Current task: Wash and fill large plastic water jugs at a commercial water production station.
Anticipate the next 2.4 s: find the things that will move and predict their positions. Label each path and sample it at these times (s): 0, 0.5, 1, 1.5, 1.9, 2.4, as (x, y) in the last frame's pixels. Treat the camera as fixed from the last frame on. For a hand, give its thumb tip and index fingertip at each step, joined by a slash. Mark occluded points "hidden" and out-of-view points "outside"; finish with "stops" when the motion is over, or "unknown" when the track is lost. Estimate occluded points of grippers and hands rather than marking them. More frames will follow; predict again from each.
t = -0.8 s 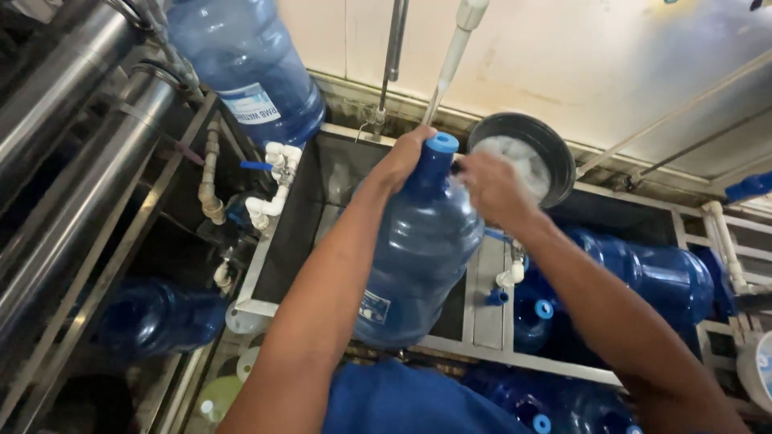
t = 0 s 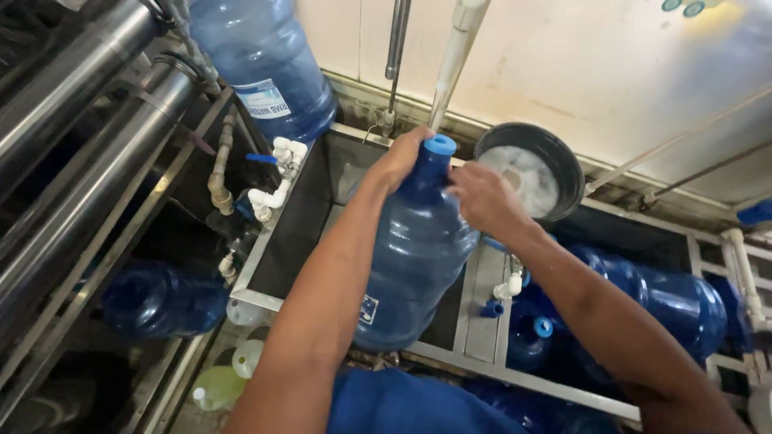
large blue plastic water jug with light blue cap: (417, 251) (410, 242) stops
left hand: (431, 128)/(447, 150) (424, 123)/(439, 143) (423, 120)/(438, 142) (419, 118)/(433, 134) (419, 122)/(436, 143) (420, 124)/(438, 143)
right hand: (450, 188)/(453, 178) (439, 187)/(443, 175) (438, 186)/(440, 173) (441, 177)/(441, 168) (440, 179)/(443, 168) (440, 183)/(437, 171)

